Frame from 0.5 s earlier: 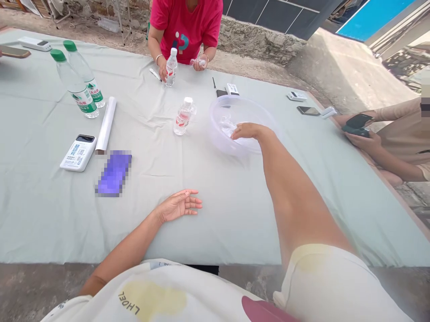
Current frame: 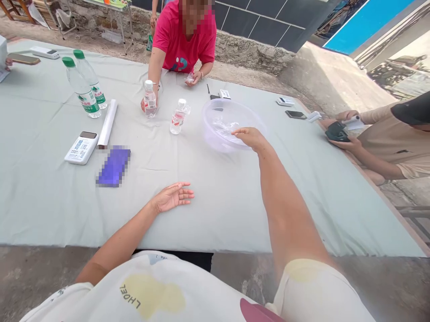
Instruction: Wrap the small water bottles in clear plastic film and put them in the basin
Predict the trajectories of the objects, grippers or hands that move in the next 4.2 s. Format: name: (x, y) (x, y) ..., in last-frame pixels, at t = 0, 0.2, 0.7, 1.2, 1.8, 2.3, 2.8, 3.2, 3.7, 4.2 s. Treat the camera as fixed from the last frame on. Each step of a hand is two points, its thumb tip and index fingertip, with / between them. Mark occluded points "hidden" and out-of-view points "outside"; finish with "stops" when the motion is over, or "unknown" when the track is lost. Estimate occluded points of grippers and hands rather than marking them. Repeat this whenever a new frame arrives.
clear plastic film sheet: hidden hidden (222, 142) (182, 184) (171, 199) (181, 207) (186, 195) stops
left hand: (183, 185)/(189, 185) (183, 186)/(189, 185) (180, 178)/(191, 182) (183, 184)/(178, 175) (141, 188)/(136, 183) (160, 197)/(164, 187) (160, 189)/(164, 169) (157, 215)/(171, 192) (162, 179)/(166, 162) (156, 110)/(147, 98)
right hand: (235, 135)/(231, 133) (226, 139)/(230, 137) (233, 151)/(227, 140) (219, 193)/(220, 184) (202, 182)/(200, 184) (211, 191)/(207, 192) (226, 186)/(224, 182) (185, 189)/(180, 183) (233, 188)/(230, 183) (232, 195)/(228, 192)

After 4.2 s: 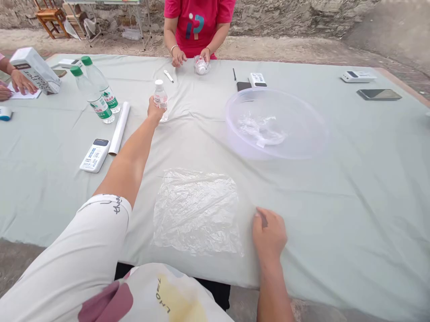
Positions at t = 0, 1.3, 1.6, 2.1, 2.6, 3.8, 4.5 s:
small water bottle with red label: (161, 100) (164, 206) (168, 206) (171, 205) (173, 210) (228, 212) (230, 211)
clear plastic film sheet: (198, 212) (200, 208) (201, 208) (198, 209) (199, 218) (226, 206) (230, 205)
left hand: (167, 110)/(157, 97) (154, 225)/(151, 227) (156, 229)/(155, 231) (155, 231)/(157, 233) (166, 232)/(167, 231) (246, 294)/(258, 284) (237, 250)/(224, 216)
right hand: (260, 215)/(256, 209) (161, 209)/(172, 205) (167, 212)/(183, 197) (165, 180)/(160, 184) (180, 184)/(174, 187) (222, 211)/(220, 204) (234, 222)/(242, 209)

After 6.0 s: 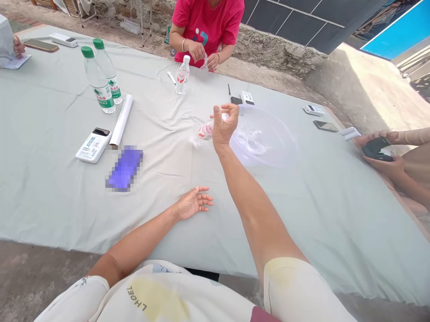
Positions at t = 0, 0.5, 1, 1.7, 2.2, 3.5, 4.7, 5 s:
small water bottle with red label: (209, 129) (204, 80) stops
clear plastic film sheet: (206, 131) (202, 79) stops
clear plastic film sheet: hidden hidden (248, 140) (212, 189) (209, 210) (192, 193) stops
left hand: (199, 185)/(208, 190) (209, 195)/(212, 197) (208, 195)/(213, 197) (210, 196)/(209, 194) (205, 206)/(206, 198) (159, 180)/(159, 183) (174, 220)/(177, 182) (170, 219)/(175, 181)
right hand: (217, 105)/(219, 106) (199, 92)/(206, 90) (246, 147)/(250, 145) (210, 222)/(206, 205) (201, 211)/(199, 213) (246, 205)/(249, 204) (217, 177)/(213, 169) (226, 203)/(224, 193)

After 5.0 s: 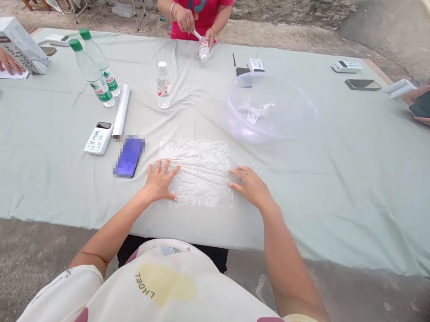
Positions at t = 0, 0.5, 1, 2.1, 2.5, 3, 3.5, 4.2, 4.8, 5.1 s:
small water bottle with red label: (163, 86) (163, 86) (170, 97) (158, 173) (156, 181) (165, 175) (193, 169) (219, 167) (233, 168) (238, 168)
clear plastic film sheet: (196, 173) (194, 172) (194, 172) (198, 173) (197, 174) (199, 173) (205, 168) (213, 164) (224, 164) (231, 164)
left hand: (176, 201)/(178, 166) (167, 102)/(150, 80) (171, 104)/(166, 96) (160, 194)/(156, 194) (159, 194)/(161, 196) (168, 198)/(170, 193) (204, 207)/(208, 195) (238, 236)/(239, 230) (224, 184)/(227, 175) (231, 177)/(226, 169)
right hand: (231, 183)/(229, 174) (258, 200)/(256, 194) (250, 200)/(247, 194) (161, 172)/(173, 162) (163, 159)/(154, 156) (163, 170)/(166, 167) (204, 164)/(203, 163) (219, 166)/(220, 157) (232, 181)/(232, 172) (230, 182)/(240, 174)

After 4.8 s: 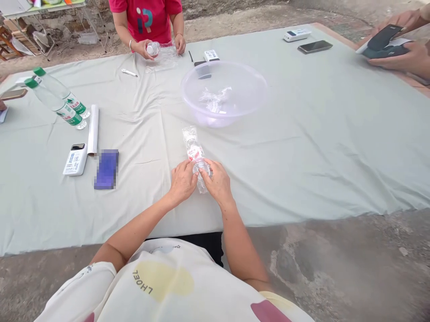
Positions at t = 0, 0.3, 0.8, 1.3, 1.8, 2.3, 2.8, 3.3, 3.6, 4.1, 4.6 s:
small water bottle with red label: (196, 157) (202, 156) (184, 174) (168, 185) (137, 155) (131, 102) (136, 104) stops
clear plastic film sheet: (196, 156) (202, 155) (186, 172) (168, 185) (139, 157) (134, 105) stops
clear plastic film sheet: hidden hidden hidden hidden hidden hidden hidden (215, 107) (209, 83) (186, 170) (194, 157)
left hand: (195, 173)/(198, 165) (200, 166)/(197, 159) (186, 182)/(183, 172) (151, 176)/(164, 178) (161, 167)/(181, 166) (173, 176)/(182, 172) (175, 176)/(183, 173) (177, 178)/(185, 174) (175, 176)/(185, 174) (183, 187)/(181, 186) (159, 203)/(161, 204)
right hand: (201, 169)/(203, 161) (201, 170)/(212, 161) (200, 178)/(199, 178) (200, 171)/(194, 168) (168, 133)/(175, 137) (147, 85)/(158, 86) (164, 78)/(168, 70) (205, 110)/(211, 108) (211, 84)/(207, 78) (191, 163)/(188, 149) (200, 149)/(203, 130)

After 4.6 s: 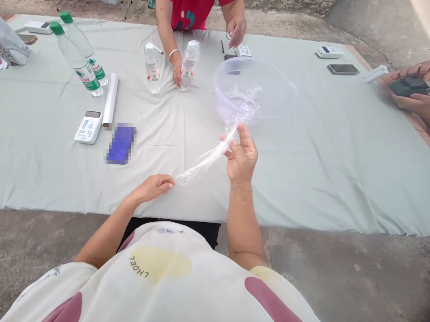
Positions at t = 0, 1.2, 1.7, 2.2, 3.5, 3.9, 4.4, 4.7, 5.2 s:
small water bottle with red label: (153, 69) (153, 69) (153, 69) (153, 69) (154, 68) (168, 86) (168, 152) (160, 159) (157, 160)
clear plastic film sheet: (218, 148) (190, 157) (186, 154) (183, 166) (188, 164) stops
left hand: (175, 185)/(175, 187) (180, 160)/(175, 166) (150, 157)/(148, 160) (153, 162)/(156, 152) (161, 79)/(151, 61) (169, 96)/(162, 91) (160, 146)/(161, 149) (147, 170)/(145, 170) (149, 180)/(150, 183)
right hand: (234, 139)/(237, 121) (187, 153)/(189, 156) (213, 154)/(217, 155) (210, 158)/(210, 153) (239, 186)/(235, 176) (228, 171)/(224, 163) (163, 163)/(177, 141) (159, 162)/(166, 146) (157, 153)/(164, 144)

